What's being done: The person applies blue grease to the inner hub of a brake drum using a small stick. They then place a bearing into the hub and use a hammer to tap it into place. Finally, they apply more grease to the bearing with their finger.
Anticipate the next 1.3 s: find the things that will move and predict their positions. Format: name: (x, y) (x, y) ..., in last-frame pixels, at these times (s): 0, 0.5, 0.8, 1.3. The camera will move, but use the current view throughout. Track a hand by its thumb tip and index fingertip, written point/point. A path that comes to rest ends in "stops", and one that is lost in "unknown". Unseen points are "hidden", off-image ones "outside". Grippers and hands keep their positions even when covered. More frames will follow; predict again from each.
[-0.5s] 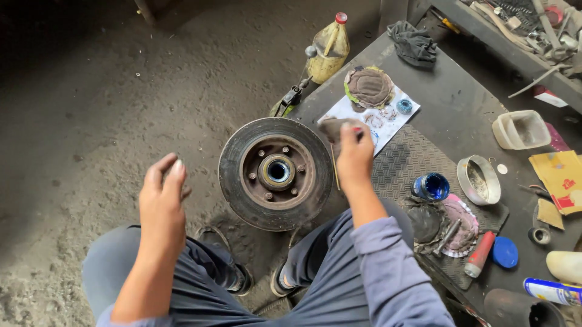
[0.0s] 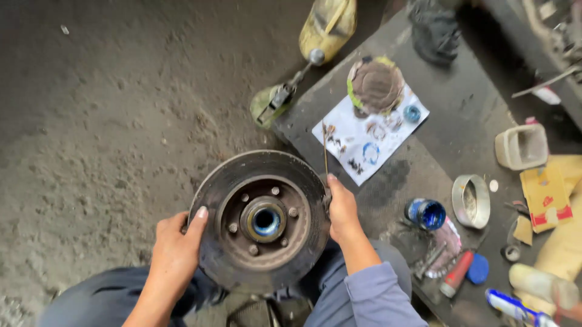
round metal brake disc with hub: (263, 221) (260, 215) (259, 226) (274, 287)
small grey-brown rag: (326, 199) (320, 194) (319, 205) (375, 281)
left hand: (206, 207)/(198, 217) (190, 205)/(193, 214) (185, 213)/(192, 220) (154, 264)/(168, 266)
right hand: (327, 174)/(324, 174) (320, 167)/(319, 184) (320, 187)/(318, 203) (376, 237)/(355, 253)

